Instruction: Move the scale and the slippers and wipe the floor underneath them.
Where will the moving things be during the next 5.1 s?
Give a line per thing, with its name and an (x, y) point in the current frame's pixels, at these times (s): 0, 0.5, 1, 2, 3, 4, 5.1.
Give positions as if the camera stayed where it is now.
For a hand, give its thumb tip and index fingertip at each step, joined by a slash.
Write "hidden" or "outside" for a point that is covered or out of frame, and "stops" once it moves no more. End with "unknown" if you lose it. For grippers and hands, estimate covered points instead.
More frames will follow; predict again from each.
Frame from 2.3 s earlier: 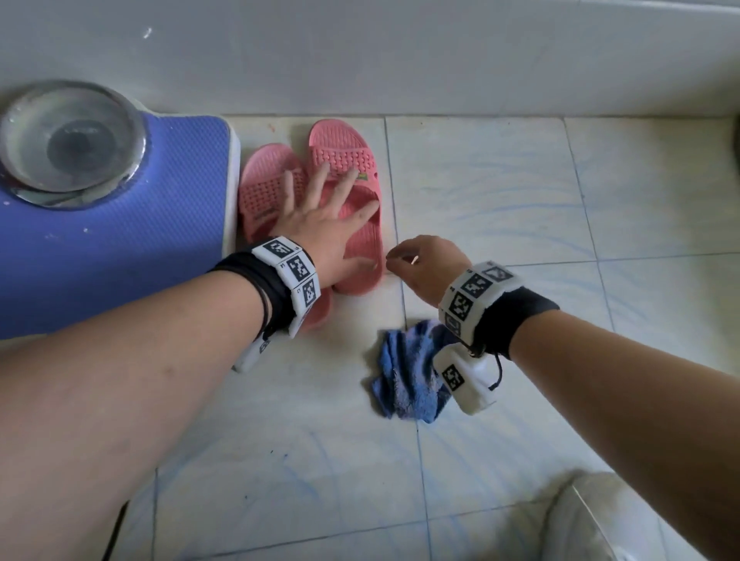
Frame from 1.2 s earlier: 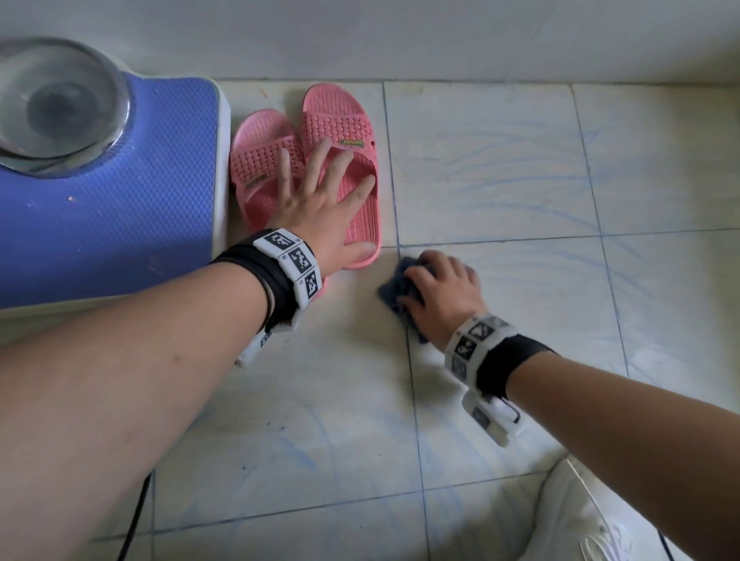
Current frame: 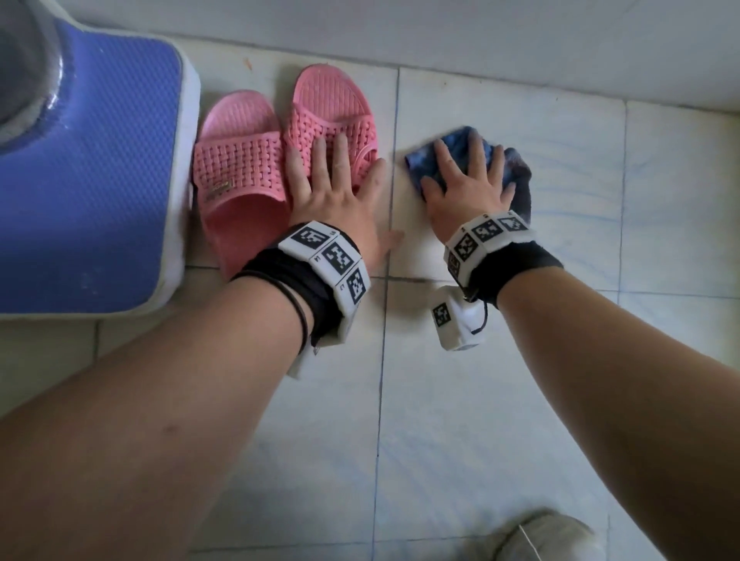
blue cleaning cloth: (472, 176) (454, 177) (468, 168) (467, 171) (461, 177) (519, 156) (488, 207)
left hand: (404, 221)/(378, 143) (394, 226)/(375, 147) (405, 247)/(374, 148) (386, 204)/(379, 144) (408, 252)/(379, 144) stops
right hand: (427, 177)/(435, 142) (400, 186)/(403, 146) (418, 180)/(423, 137) (414, 177)/(423, 137) (404, 178)/(419, 134) (472, 158)/(480, 123) (437, 212)/(444, 170)

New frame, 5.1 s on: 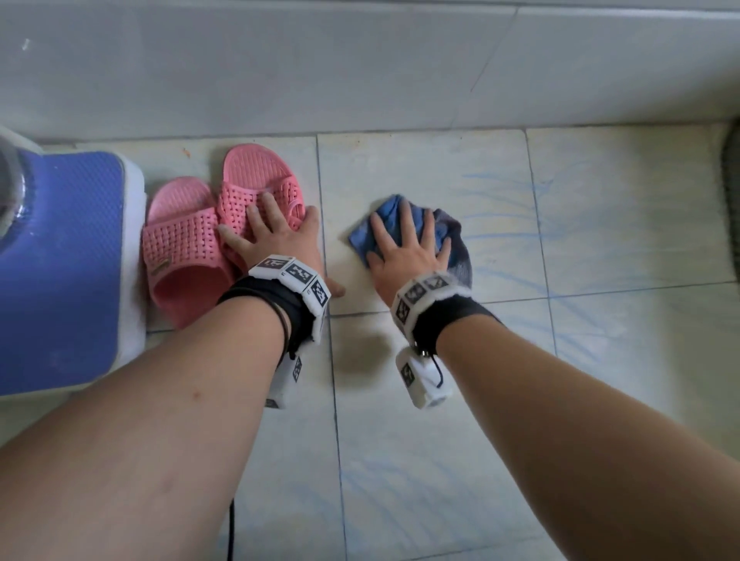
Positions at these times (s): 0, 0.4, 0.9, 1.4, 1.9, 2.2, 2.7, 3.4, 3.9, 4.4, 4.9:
blue cleaning cloth: (413, 241) (417, 227) (391, 220) (402, 225) (411, 249) (418, 294) (415, 239) (407, 324) (468, 237) (498, 195) (480, 221)
left hand: (344, 291)/(308, 203) (345, 292)/(309, 205) (344, 290)/(310, 204) (344, 290)/(311, 204) (345, 289)/(311, 205) (336, 280)/(310, 205) (342, 290)/(308, 205) (333, 270)/(310, 207) (400, 261)/(375, 215) (432, 249)/(403, 196) (430, 249)/(402, 197)
right hand: (368, 251)/(371, 213) (374, 236)/(378, 200) (348, 237)/(346, 199) (361, 238)/(365, 201) (369, 261)/(374, 222) (375, 309)/(377, 268) (375, 258)/(368, 220) (368, 362)/(349, 322) (432, 252)/(427, 215) (461, 207)/(459, 172) (443, 236)/(439, 200)

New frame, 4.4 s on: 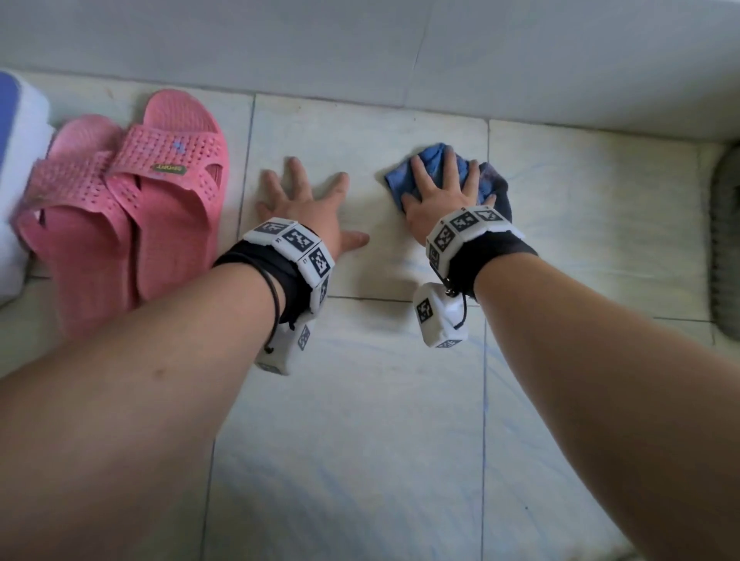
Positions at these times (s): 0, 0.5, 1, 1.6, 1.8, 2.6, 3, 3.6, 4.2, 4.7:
blue cleaning cloth: (449, 187) (423, 212) (429, 215) (428, 177) (476, 176) (437, 195) (516, 189) (527, 190) (430, 190) (392, 304)
left hand: (366, 235)/(343, 174) (363, 234)/(341, 174) (367, 227)/(336, 167) (372, 227)/(339, 157) (372, 229)/(337, 159) (370, 229)/(335, 161) (371, 228)/(337, 161) (329, 247)/(302, 182) (331, 248)/(306, 176) (300, 250)/(294, 199)
right hand: (405, 194)/(411, 158) (379, 222)/(383, 184) (386, 221)/(392, 181) (385, 189)/(384, 149) (437, 185)/(443, 149) (393, 207)/(393, 170) (471, 187)/(483, 156) (482, 185)/(499, 157) (387, 200)/(389, 162) (341, 319)/(336, 275)

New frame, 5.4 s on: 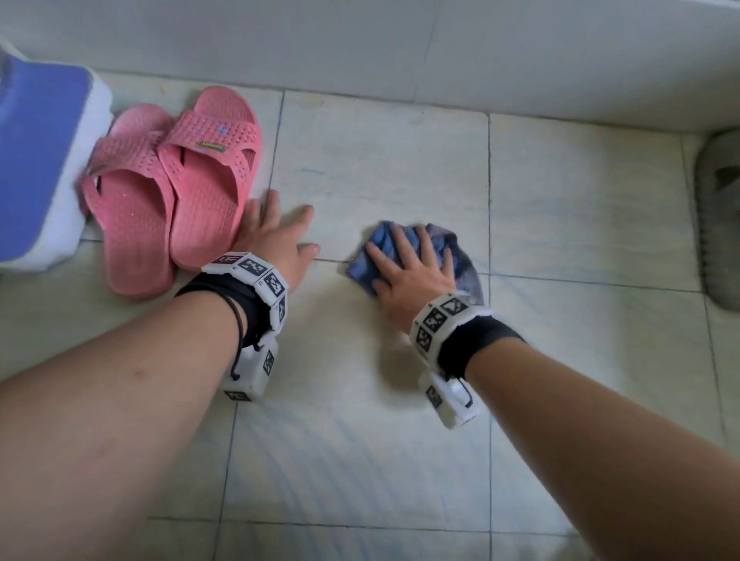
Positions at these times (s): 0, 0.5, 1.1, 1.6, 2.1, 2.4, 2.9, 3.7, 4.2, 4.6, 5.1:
blue cleaning cloth: (416, 266) (389, 279) (354, 282) (354, 277) (347, 307) (327, 315) (337, 316) (440, 254) (398, 297) (466, 226) (420, 269)
left hand: (314, 244)/(308, 202) (303, 241)/(303, 201) (265, 271)/(274, 229) (259, 270)/(272, 231) (270, 261)/(280, 224) (263, 263)/(276, 226) (270, 261)/(277, 225) (328, 243)/(333, 205) (329, 242)/(332, 202) (322, 248)/(320, 206) (345, 239)/(344, 195)
right hand: (375, 275)/(370, 237) (342, 290)/(338, 250) (309, 299)/(303, 259) (309, 296)/(299, 259) (298, 329)/(286, 291) (273, 344)/(260, 304) (289, 358)/(277, 318) (396, 267)/(391, 234) (355, 318)/(343, 275) (426, 232)/(429, 199) (379, 282)/(375, 242)

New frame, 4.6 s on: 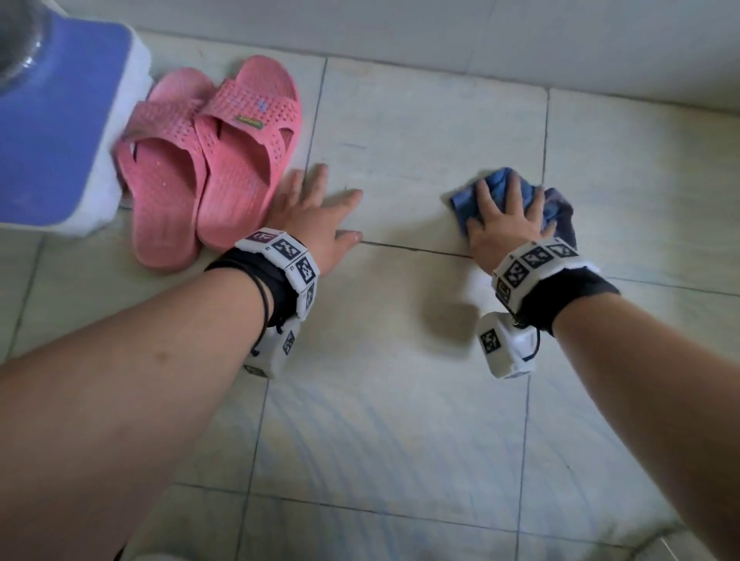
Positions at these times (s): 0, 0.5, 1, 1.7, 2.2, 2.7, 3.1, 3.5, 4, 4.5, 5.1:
blue cleaning cloth: (513, 213) (461, 257) (520, 290) (549, 234) (570, 267) (600, 232) (616, 170) (609, 179) (610, 180) (616, 177) (580, 264)
left hand: (359, 228)/(358, 184) (383, 221)/(384, 173) (436, 217)/(436, 175) (452, 224)/(441, 173) (475, 225)/(463, 176) (519, 219)/(504, 169) (550, 223)/(511, 163) (549, 221)/(509, 164) (549, 222)/(505, 159) (554, 220)/(512, 159) (499, 221)/(492, 172)
right hand: (469, 218)/(475, 182) (416, 268)/(414, 225) (474, 294)/(479, 254) (503, 240)/(510, 200) (522, 267)/(531, 229) (555, 234)/(561, 198) (573, 183)/(572, 149) (571, 186)/(566, 151) (571, 182)/(567, 146) (570, 188)/(567, 151) (529, 272)/(536, 230)

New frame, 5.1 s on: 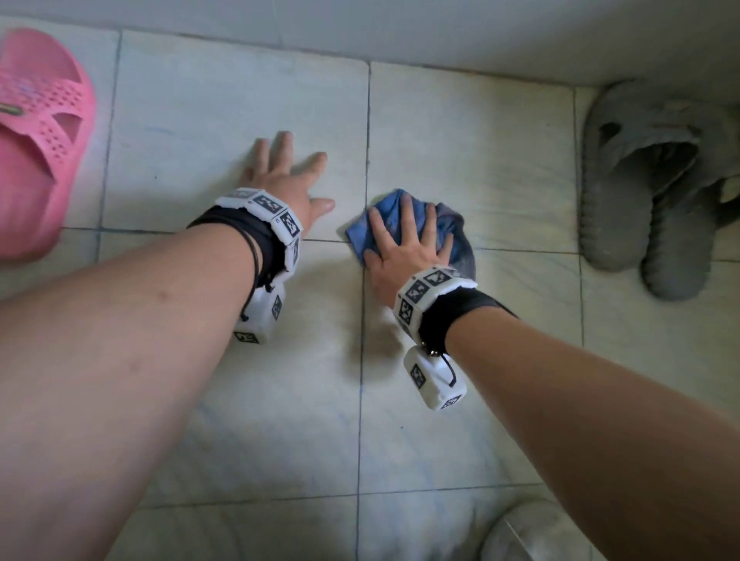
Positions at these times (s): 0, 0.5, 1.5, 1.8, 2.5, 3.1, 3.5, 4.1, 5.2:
blue cleaning cloth: (410, 236) (447, 234) (501, 217) (511, 159) (537, 129) (538, 126) (541, 123) (506, 240) (509, 247)
left hand: (331, 201)/(322, 151) (336, 204)/(317, 154) (404, 199)/(370, 152) (443, 189)/(418, 137) (459, 179)/(430, 125) (461, 179)/(430, 126) (461, 179)/(431, 124) (443, 186)/(425, 134) (384, 209)/(383, 163)
right hand: (364, 248)/(370, 206) (401, 239)/(415, 201) (460, 221)/(467, 184) (470, 164)/(480, 131) (502, 133)/(517, 106) (501, 134)/(515, 106) (505, 129)/(521, 103) (466, 242)/(481, 205) (465, 240)/(490, 209)

